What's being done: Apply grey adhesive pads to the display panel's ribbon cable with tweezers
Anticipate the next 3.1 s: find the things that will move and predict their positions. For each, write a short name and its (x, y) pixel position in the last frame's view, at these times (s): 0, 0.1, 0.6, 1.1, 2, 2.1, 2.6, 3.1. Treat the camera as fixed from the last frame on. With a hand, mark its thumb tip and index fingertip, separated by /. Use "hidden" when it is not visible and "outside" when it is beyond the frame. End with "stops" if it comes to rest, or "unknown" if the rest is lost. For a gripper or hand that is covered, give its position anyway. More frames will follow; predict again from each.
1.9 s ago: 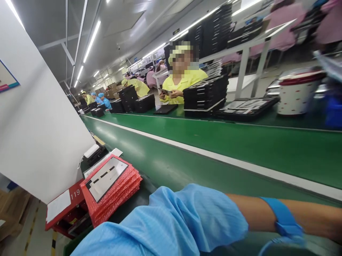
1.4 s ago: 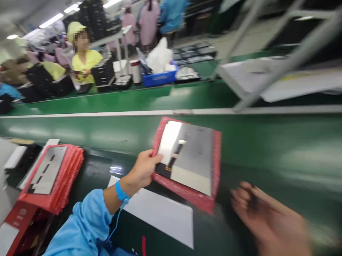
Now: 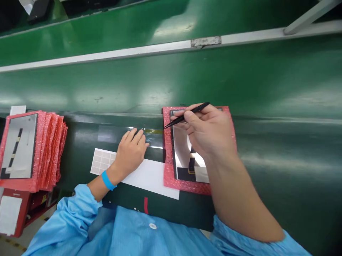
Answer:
display panel on red bubble wrap: (187, 148) (187, 148) (187, 148) (187, 148) (187, 148) (187, 148) (187, 148) (219, 153)
black tweezers: (186, 115) (179, 114) (168, 117) (168, 117) (167, 117) (167, 117) (170, 115) (271, 155)
small yellow tape strip: (150, 132) (150, 132) (150, 132) (150, 132) (150, 132) (149, 132) (150, 131) (222, 160)
left hand: (148, 143)/(147, 136) (143, 142)/(142, 139) (147, 138)/(144, 129) (147, 138)/(145, 129) (147, 138)/(145, 129) (148, 138)/(145, 129) (147, 138)/(144, 128) (190, 187)/(187, 166)
right hand: (181, 110)/(186, 111) (172, 112)/(177, 113) (160, 117)/(164, 117) (160, 116)/(164, 117) (158, 117)/(164, 116) (158, 117)/(164, 116) (160, 114)/(170, 115) (262, 153)/(269, 152)

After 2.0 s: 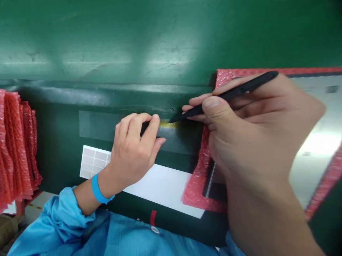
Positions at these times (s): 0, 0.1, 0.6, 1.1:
display panel on red bubble wrap: (307, 142) (307, 142) (307, 142) (287, 162)
black tweezers: (223, 97) (223, 98) (244, 96) outside
small yellow tape strip: (166, 125) (166, 125) (171, 127) (313, 187)
left hand: (162, 136)/(158, 118) (162, 136)/(158, 118) (161, 135)/(157, 116) (224, 215)/(230, 188)
right hand: (199, 97)/(211, 94) (198, 98)/(210, 94) (219, 95)/(236, 94) unknown

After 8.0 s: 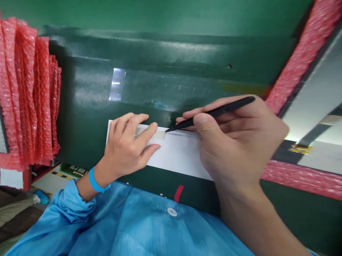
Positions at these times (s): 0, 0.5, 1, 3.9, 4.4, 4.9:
black tweezers: (211, 114) (193, 115) hidden hidden hidden outside
grey adhesive pad: (159, 134) (154, 137) hidden outside stops
left hand: (159, 144)/(154, 128) (159, 147)/(155, 129) (152, 155)/(150, 138) (316, 182)/(331, 160) (318, 186)/(332, 159) outside/(332, 161)
right hand: (192, 113)/(202, 113) (180, 119)/(192, 117) unknown

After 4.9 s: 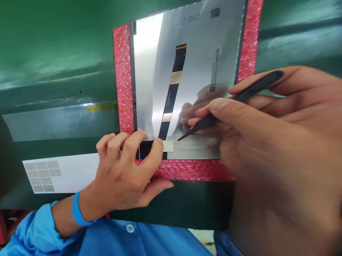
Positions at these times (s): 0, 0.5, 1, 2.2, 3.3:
black tweezers: (232, 105) (220, 112) (215, 111) stops
left hand: (177, 184)/(159, 144) (165, 179)/(152, 148) (173, 178)/(154, 148) (155, 162)/(156, 141) (157, 162)/(157, 142)
right hand: (207, 105)/(229, 99) (202, 110)/(229, 98) (196, 107)/(220, 98) (194, 111)/(215, 104) (190, 111)/(210, 107)

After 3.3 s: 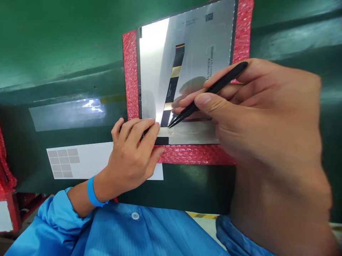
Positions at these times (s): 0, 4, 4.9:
left hand: (161, 145)/(161, 128) (154, 141)/(163, 133) (150, 143)/(170, 133)

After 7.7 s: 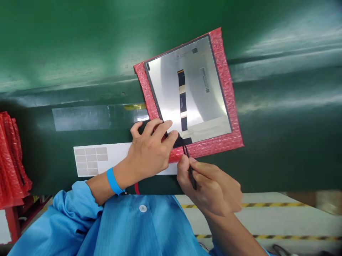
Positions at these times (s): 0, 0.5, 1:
black tweezers: (189, 162) (199, 165) (209, 167)
left hand: (166, 143)/(173, 136) (167, 144)/(174, 137) (169, 134)/(171, 139)

